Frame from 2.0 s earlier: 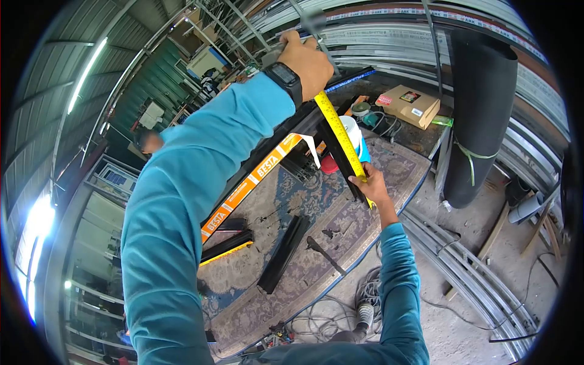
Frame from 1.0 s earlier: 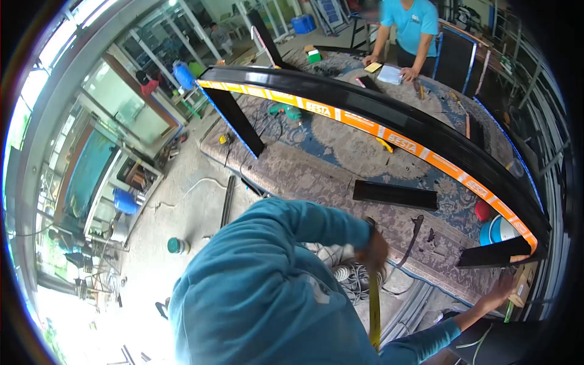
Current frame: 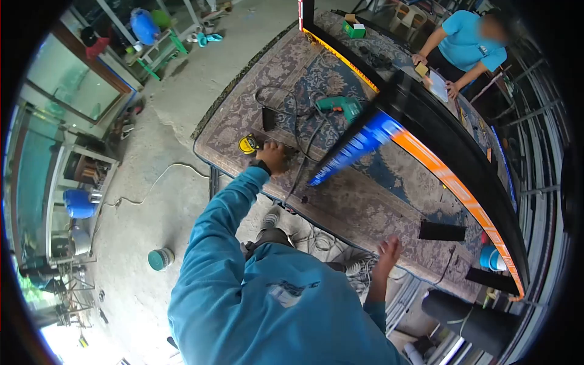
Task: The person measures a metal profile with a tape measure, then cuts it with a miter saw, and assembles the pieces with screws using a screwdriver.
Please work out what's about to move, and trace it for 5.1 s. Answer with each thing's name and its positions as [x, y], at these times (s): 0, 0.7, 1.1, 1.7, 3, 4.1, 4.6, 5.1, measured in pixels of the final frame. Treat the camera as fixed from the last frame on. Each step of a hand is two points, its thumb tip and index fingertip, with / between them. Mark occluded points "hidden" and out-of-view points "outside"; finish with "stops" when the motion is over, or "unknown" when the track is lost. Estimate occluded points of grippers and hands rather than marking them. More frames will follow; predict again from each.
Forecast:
long screwdriver with black and orange handle: hidden [312, 39] [312, 39] [306, 40] [222, 25] [224, 47] [219, 40] [221, 32]
left hand: [287, 165]/[280, 149] [286, 124]/[288, 109] [306, 79]/[312, 68] [314, 55]/[320, 55] [243, 61]/[259, 40] [238, 65]/[254, 47] [239, 63]/[251, 45] [239, 58]/[254, 41]
right hand: [395, 241]/[394, 237] [315, 226]/[326, 219] [333, 196]/[349, 189] [333, 192]/[350, 187] [431, 151]/[435, 122] [452, 155]/[436, 121] [452, 154]/[443, 124] [448, 146]/[437, 115]

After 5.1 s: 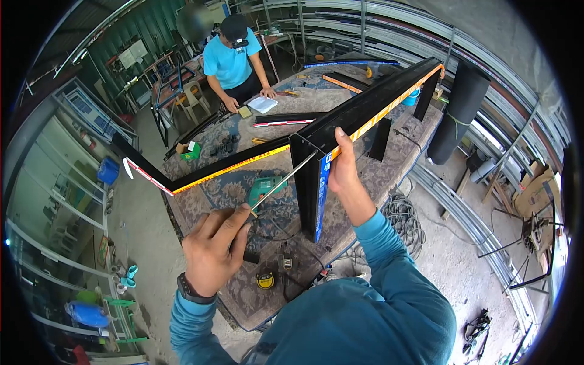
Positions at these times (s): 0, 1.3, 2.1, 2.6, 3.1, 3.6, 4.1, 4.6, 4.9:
long screwdriver with black and orange handle: [245, 219] hidden [269, 204] [283, 203] [285, 197] [277, 194] [270, 192] [280, 197] [268, 186]

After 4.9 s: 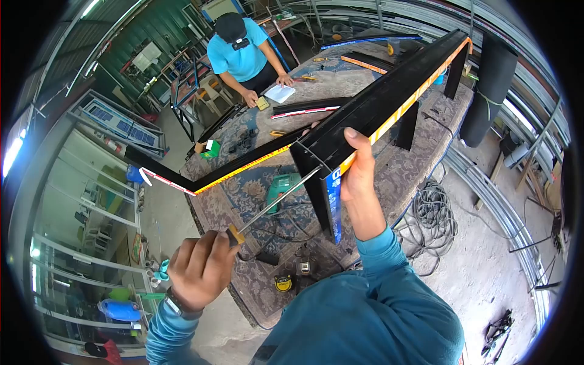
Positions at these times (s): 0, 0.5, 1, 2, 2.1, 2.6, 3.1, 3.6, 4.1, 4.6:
left hand: [230, 246]/[223, 233] [236, 251]/[230, 234] [238, 250]/[226, 232] [233, 260]/[228, 249] [232, 263]/[228, 252] [230, 261]/[225, 240] [231, 248]/[221, 229] [240, 251]/[230, 228] [231, 249]/[217, 232] [224, 255]/[218, 239]

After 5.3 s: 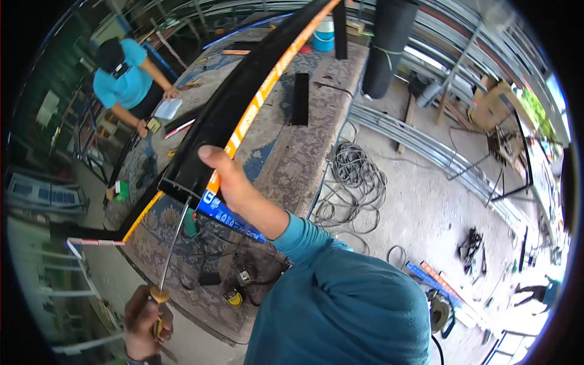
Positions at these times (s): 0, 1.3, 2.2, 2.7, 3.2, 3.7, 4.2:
long screwdriver with black and orange handle: [159, 303] [156, 300] [158, 311] [155, 302] [145, 302] [146, 299] [151, 296]
left hand: [155, 306]/[160, 295] [164, 313]/[159, 300] [159, 308]/[168, 308] [167, 316]/[160, 303] [157, 307]/[137, 297] [157, 303]/[139, 296] [164, 300]/[159, 301]
right hand: [201, 149]/[187, 152] [213, 149]/[195, 145] [220, 144]/[205, 137] [214, 140]/[197, 128] [216, 138]/[203, 126] [215, 147]/[197, 136] [217, 143]/[197, 140]

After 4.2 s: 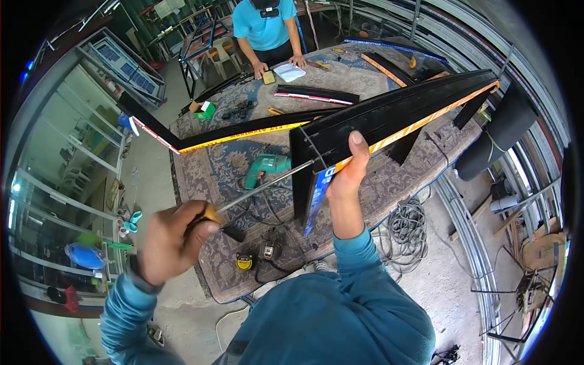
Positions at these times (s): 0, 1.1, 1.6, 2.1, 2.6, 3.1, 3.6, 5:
long screwdriver with black and orange handle: [206, 216] [207, 232] [200, 222] [199, 218] [211, 220] [207, 222] [207, 217] hidden
left hand: [218, 229]/[209, 226] [218, 234]/[209, 225] [218, 232]/[199, 215] [216, 225]/[200, 212] [219, 222]/[212, 219] [215, 212]/[212, 228] [220, 215]/[213, 210] [276, 187]/[265, 178]
right hand: [356, 136]/[336, 120] [365, 135]/[352, 115] [362, 133]/[348, 115] [359, 133]/[341, 114] [360, 132]/[342, 116] [363, 131]/[339, 117] [362, 129]/[339, 115] [358, 121]/[339, 111]

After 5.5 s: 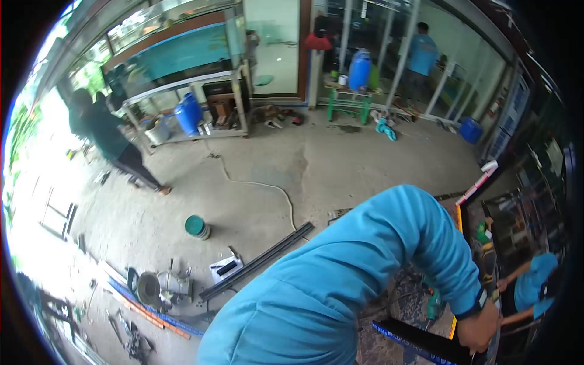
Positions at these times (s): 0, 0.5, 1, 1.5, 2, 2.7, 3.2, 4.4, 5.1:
long screwdriver with black and orange handle: hidden hidden hidden hidden hidden [377, 269] [423, 265] [478, 298] [493, 296]
left hand: [465, 353]/[472, 341] [464, 360]/[466, 349] outside/[464, 364] [474, 360]/[469, 353] [483, 344]/[476, 341] [385, 277]/[376, 279] [418, 270]/[428, 263] [469, 297]/[486, 300] [486, 285]/[499, 299]
right hand: outside/[473, 364] outside/[475, 361] outside outside outside outside outside outside outside

